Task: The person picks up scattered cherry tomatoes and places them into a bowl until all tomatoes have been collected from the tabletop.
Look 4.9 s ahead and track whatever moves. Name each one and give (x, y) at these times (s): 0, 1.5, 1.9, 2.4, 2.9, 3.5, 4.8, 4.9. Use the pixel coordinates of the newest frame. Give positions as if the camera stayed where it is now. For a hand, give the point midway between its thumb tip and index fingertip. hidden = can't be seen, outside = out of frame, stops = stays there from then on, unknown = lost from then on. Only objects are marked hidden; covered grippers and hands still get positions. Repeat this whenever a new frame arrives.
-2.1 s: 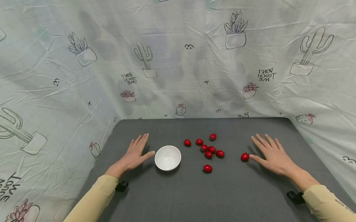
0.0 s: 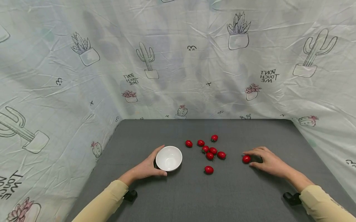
red cherry tomato: (246, 159) (236, 151) (222, 148) (207, 147) (191, 150) (177, 156) (168, 160) (167, 159)
right hand: (246, 159) (235, 153) (221, 149) (205, 148) (188, 152) (175, 157) (168, 160) (169, 159)

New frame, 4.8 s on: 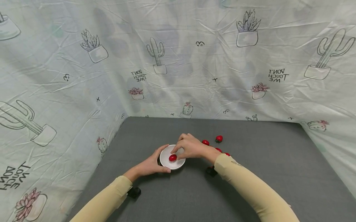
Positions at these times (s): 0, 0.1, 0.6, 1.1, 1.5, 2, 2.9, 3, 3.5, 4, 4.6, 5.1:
right hand: (172, 158) (173, 158) (178, 153) (193, 145) (205, 139) (218, 136) (219, 139) (219, 139) (218, 140) (220, 139) (221, 139) (219, 136)

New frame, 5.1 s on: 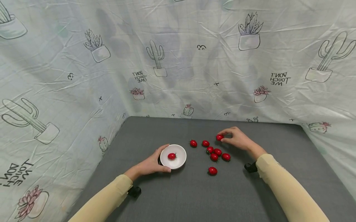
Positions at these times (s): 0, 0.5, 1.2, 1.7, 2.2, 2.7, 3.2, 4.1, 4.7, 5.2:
red cherry tomato: (220, 138) (214, 137) (203, 138) (195, 136) (186, 140) (180, 145) (176, 152) (174, 163) stops
right hand: (219, 138) (213, 138) (202, 138) (193, 137) (183, 141) (178, 147) (173, 154) (172, 158) (177, 152) (185, 146)

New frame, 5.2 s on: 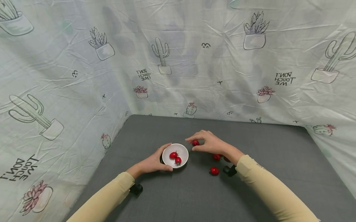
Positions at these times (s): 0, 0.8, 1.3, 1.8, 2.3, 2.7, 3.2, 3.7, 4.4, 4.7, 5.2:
red cherry tomato: (228, 158) (228, 158) (228, 158) (228, 158) (228, 158) (228, 158) (229, 158) (229, 157) (228, 153) (223, 147) (211, 143)
right hand: (187, 146) (205, 143) (218, 148) (225, 152) (228, 158) (228, 159) (227, 159) (228, 159) (227, 155) (222, 149) (209, 145)

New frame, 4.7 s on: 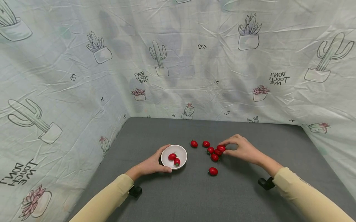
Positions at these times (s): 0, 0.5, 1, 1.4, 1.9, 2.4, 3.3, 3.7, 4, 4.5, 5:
red cherry tomato: (221, 148) (209, 144) (199, 143) (192, 143) (183, 144) (177, 148) (173, 154) (171, 164) stops
right hand: (220, 150) (207, 146) (197, 145) (190, 144) (181, 146) (175, 150) (170, 157) (170, 157) (172, 157) (180, 152) (191, 148)

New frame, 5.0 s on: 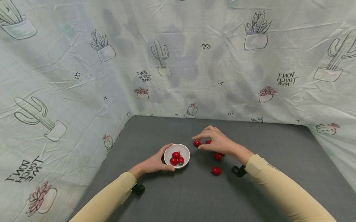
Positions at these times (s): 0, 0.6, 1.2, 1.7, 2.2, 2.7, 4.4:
red cherry tomato: (222, 154) (222, 154) (222, 154) (222, 154) (222, 154) (222, 152) (231, 154)
right hand: (194, 145) (209, 142) (219, 146) (221, 150) (221, 152) (221, 154) (227, 155)

